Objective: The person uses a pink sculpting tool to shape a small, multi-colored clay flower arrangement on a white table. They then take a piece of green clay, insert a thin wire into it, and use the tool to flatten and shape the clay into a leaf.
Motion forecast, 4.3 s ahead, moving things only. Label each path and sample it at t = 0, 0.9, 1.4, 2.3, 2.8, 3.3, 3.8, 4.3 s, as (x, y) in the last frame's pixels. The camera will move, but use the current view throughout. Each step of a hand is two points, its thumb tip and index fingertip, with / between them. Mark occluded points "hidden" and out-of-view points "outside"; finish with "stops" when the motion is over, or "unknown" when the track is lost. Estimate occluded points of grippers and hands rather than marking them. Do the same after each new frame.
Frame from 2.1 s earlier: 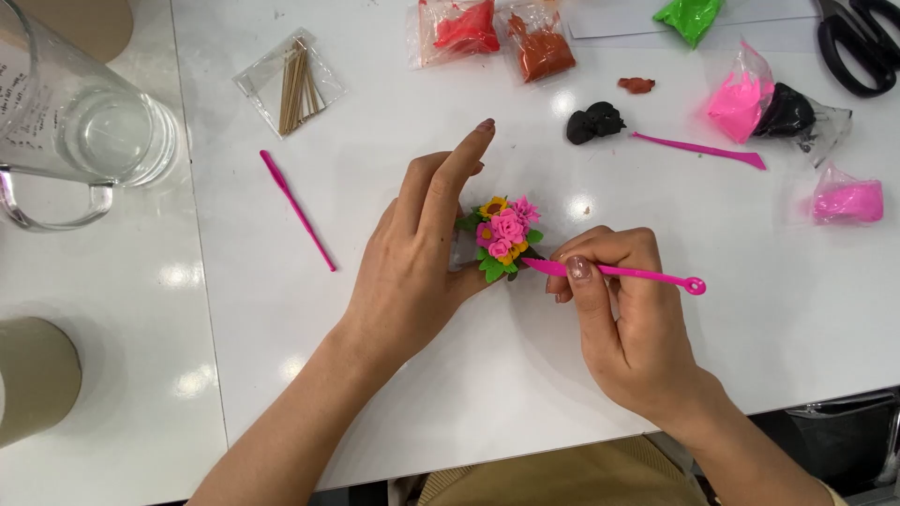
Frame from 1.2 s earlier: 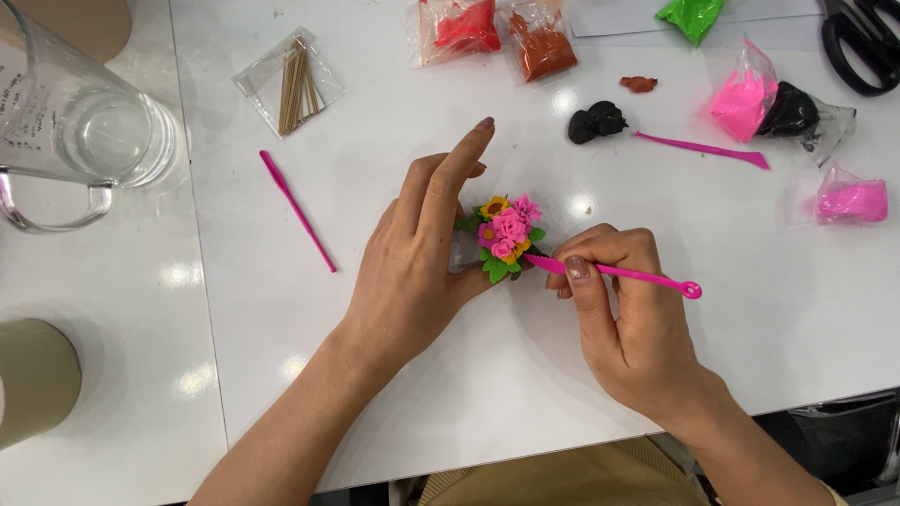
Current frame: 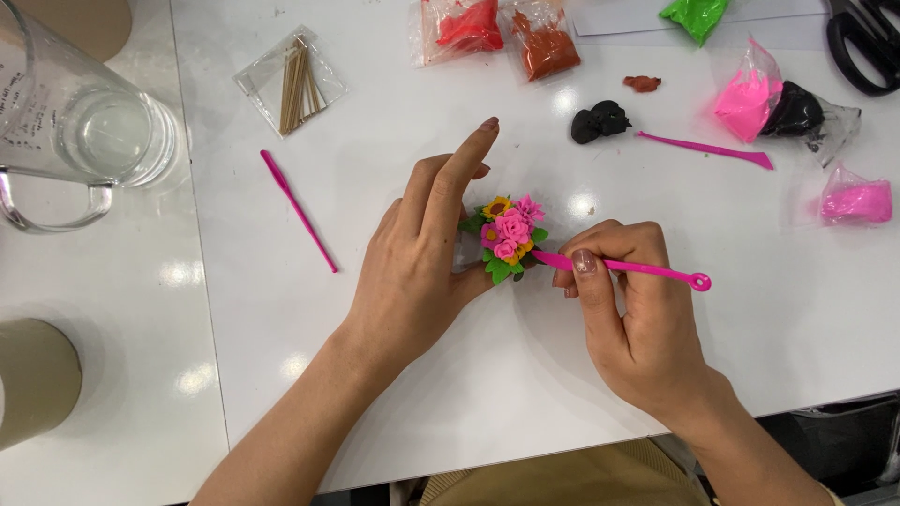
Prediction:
pink knife-shaped sculpting tool: (622, 267) (618, 270) (616, 273) (616, 268) (676, 249) (608, 304) (619, 294) (633, 250)
left hand: (499, 252)/(485, 135) (491, 253)/(488, 135) (491, 257)/(488, 135) (496, 257)/(490, 136) (522, 257)/(490, 135) (489, 264)/(494, 137) (499, 247)/(502, 130) (559, 245)/(502, 128)
right hand: (586, 258)/(583, 258) (582, 265)/(581, 265) (579, 267)/(577, 266) (579, 264)/(579, 262) (631, 241)/(628, 239) (587, 294)/(580, 282) (588, 282)/(591, 281) (595, 248)/(584, 247)

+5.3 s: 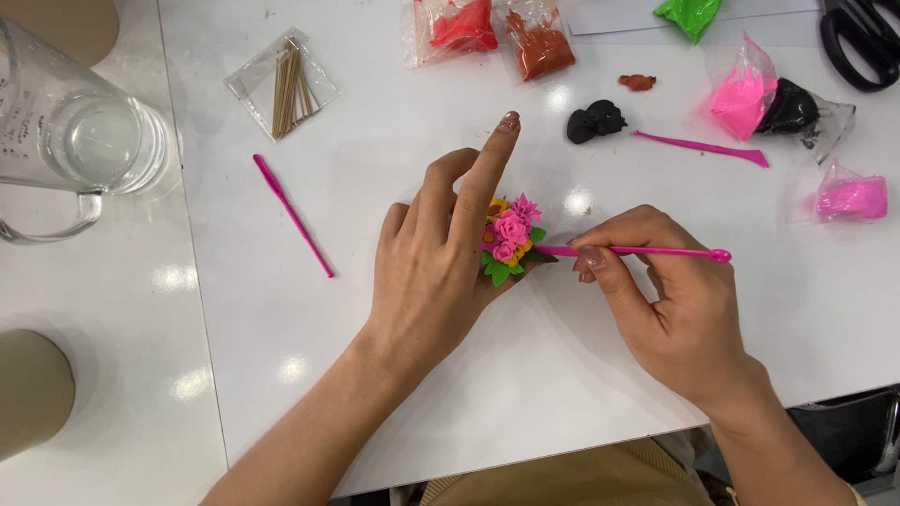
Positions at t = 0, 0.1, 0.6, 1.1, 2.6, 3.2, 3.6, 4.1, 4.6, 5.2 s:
pink knife-shaped sculpting tool: (631, 250) (632, 248) (631, 249) (626, 249) (606, 301) (597, 298) (600, 298) (610, 290) (599, 291) (621, 294)
left hand: (538, 243)/(502, 134) (537, 249)/(500, 133) (532, 255)/(501, 133) (524, 257)/(499, 135) (525, 248)/(500, 140) (526, 243)/(501, 139) (517, 241)/(500, 140) (522, 243)/(501, 140) (496, 236)/(501, 139) (528, 246)/(503, 140)
right hand: (596, 249)/(583, 245) (599, 250)/(584, 243) (597, 252)/(583, 245) (596, 254)/(575, 248) (582, 289)/(573, 274) (576, 284)/(569, 276) (577, 284)/(568, 274) (587, 278)/(578, 270) (574, 279)/(565, 271) (593, 281)/(586, 276)

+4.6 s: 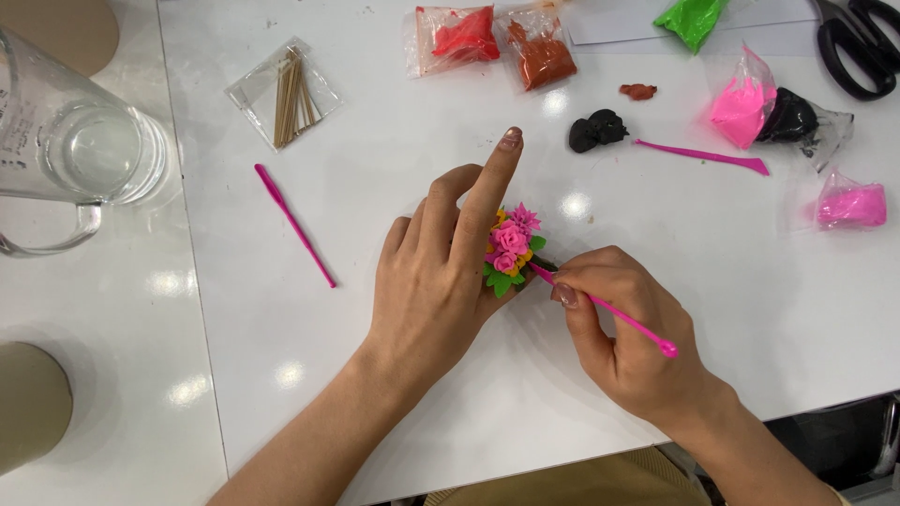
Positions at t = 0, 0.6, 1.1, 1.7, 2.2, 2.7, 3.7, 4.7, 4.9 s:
pink knife-shaped sculpting tool: (600, 302) (623, 305) (630, 306) (617, 307) (664, 251) (619, 258) (619, 266) (616, 271) (625, 267)
clay flower arrangement: (509, 247) (508, 247) (508, 246) (509, 245) (496, 240) (504, 234) (520, 233) stops
left hand: (497, 245)/(503, 151) (529, 255)/(505, 152) (538, 258)/(504, 153) (537, 264)/(506, 151) (493, 258)/(457, 124) (510, 267)/(467, 123) (528, 264)/(526, 155) (512, 244)/(532, 167) (519, 257)/(532, 167)
right hand: (576, 290)/(567, 282) (594, 292)/(588, 286) (601, 291)/(599, 284) (589, 293)/(582, 284) (624, 254)/(616, 250) (581, 272)/(583, 266) (591, 272)/(590, 266) (592, 277)/(590, 269) (599, 273)/(598, 268)

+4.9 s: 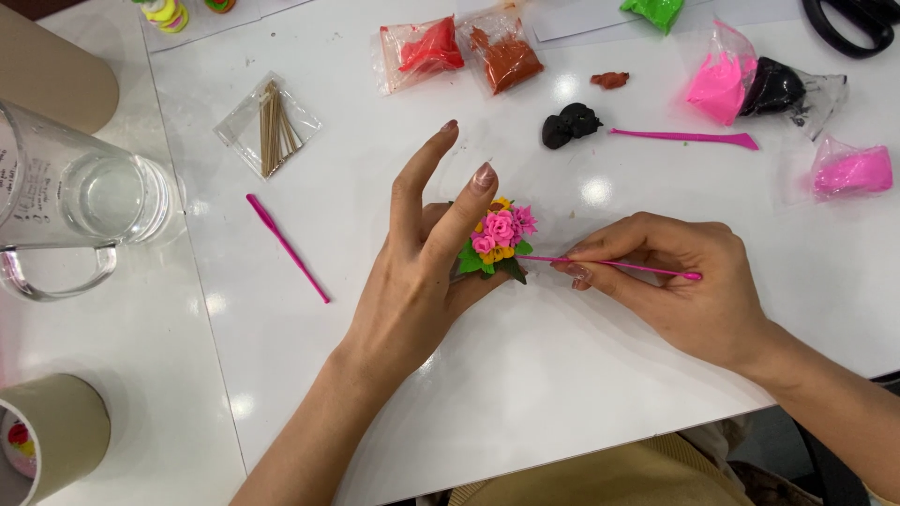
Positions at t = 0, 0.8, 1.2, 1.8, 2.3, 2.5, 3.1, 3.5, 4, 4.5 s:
pink knife-shaped sculpting tool: (609, 263) (611, 263) (622, 261) (626, 263) (628, 267) (631, 269) (641, 270) (635, 349) (730, 375) (730, 375)
left hand: (506, 260)/(490, 177) (491, 246)/(499, 184) (505, 254)/(500, 185) (501, 252)/(505, 189) (503, 250)/(507, 191) (503, 252)/(504, 187) (478, 260)/(422, 136) (454, 261)/(355, 141) (602, 436)/(557, 419) (635, 389)/(534, 342)
right hand: (583, 270)/(581, 266) (581, 277)/(580, 267) (587, 275)/(585, 269) (589, 280)/(590, 274) (591, 283)/(594, 279) (595, 282)/(598, 281) (601, 267)/(620, 220) (606, 305)/(609, 219) (598, 254)/(616, 267) (594, 267)/(560, 254)

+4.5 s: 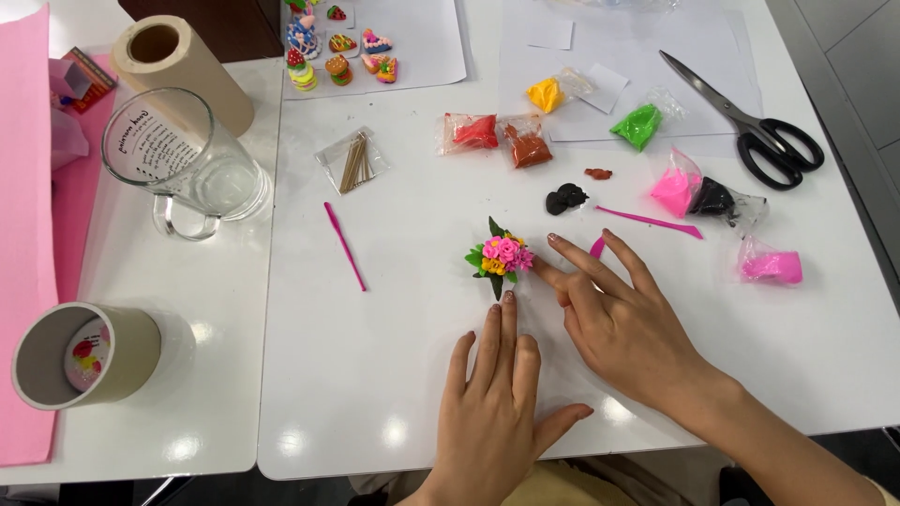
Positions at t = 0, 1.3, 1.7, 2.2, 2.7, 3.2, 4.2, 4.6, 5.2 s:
clay flower arrangement: (501, 257) (511, 207) stops
left hand: (595, 402)/(519, 350) (514, 317)/(477, 298) (513, 316)/(481, 300) (518, 315)/(484, 296) (518, 317)/(483, 298) (520, 315)/(485, 296) (521, 309)/(484, 295) (521, 309)/(481, 296) (535, 311)/(499, 328)
right hand: (571, 293)/(547, 278) (568, 280)/(526, 234) (562, 283)/(528, 238) (558, 281)/(526, 241) (558, 272)/(549, 260) (559, 272)/(528, 231) (560, 278)/(578, 289) (568, 276)/(591, 299) (676, 90)/(686, 88)

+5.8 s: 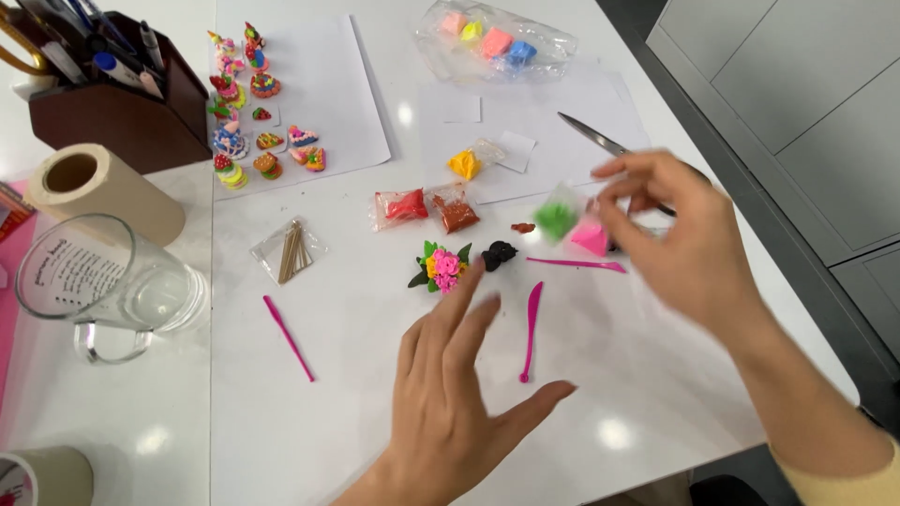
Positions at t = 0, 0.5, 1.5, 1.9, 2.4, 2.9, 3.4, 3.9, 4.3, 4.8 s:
bag of green clay: (560, 216) (520, 366) (545, 386) (539, 397) (537, 382) (529, 390) (536, 397) (497, 365) (496, 355) (494, 365)
small piece of green clay: hidden hidden hidden hidden hidden hidden hidden (566, 349) (592, 342) (571, 330)
left hand: (578, 377)/(493, 306) (567, 369)/(518, 311) (540, 364)/(588, 369) (540, 366)/(590, 370) (533, 365)/(566, 358) (521, 360)/(571, 352) (513, 373)/(537, 338) (500, 363)/(542, 324) (508, 355)/(541, 306) (544, 375)/(471, 276)
right hand: (602, 205)/(597, 178) (570, 356)/(570, 341) (549, 384)/(557, 399) (546, 393)/(555, 413) (549, 389)/(581, 406) (525, 396)/(538, 399) (525, 399)/(529, 407) (562, 357)/(557, 350) (592, 346)/(571, 333) (562, 343)/(555, 321)

